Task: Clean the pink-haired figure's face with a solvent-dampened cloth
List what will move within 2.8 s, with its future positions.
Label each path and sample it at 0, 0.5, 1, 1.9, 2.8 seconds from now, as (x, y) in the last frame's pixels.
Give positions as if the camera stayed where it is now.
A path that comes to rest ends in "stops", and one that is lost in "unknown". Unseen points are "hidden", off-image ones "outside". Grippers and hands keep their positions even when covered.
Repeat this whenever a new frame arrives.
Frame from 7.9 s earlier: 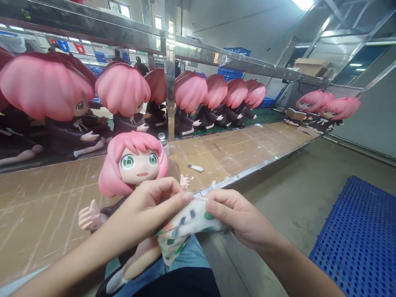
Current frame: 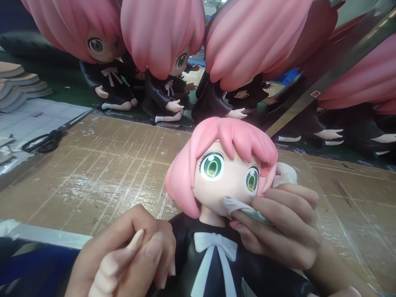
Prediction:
white cloth with green and black stains: (254, 210) (260, 218) outside hidden hidden

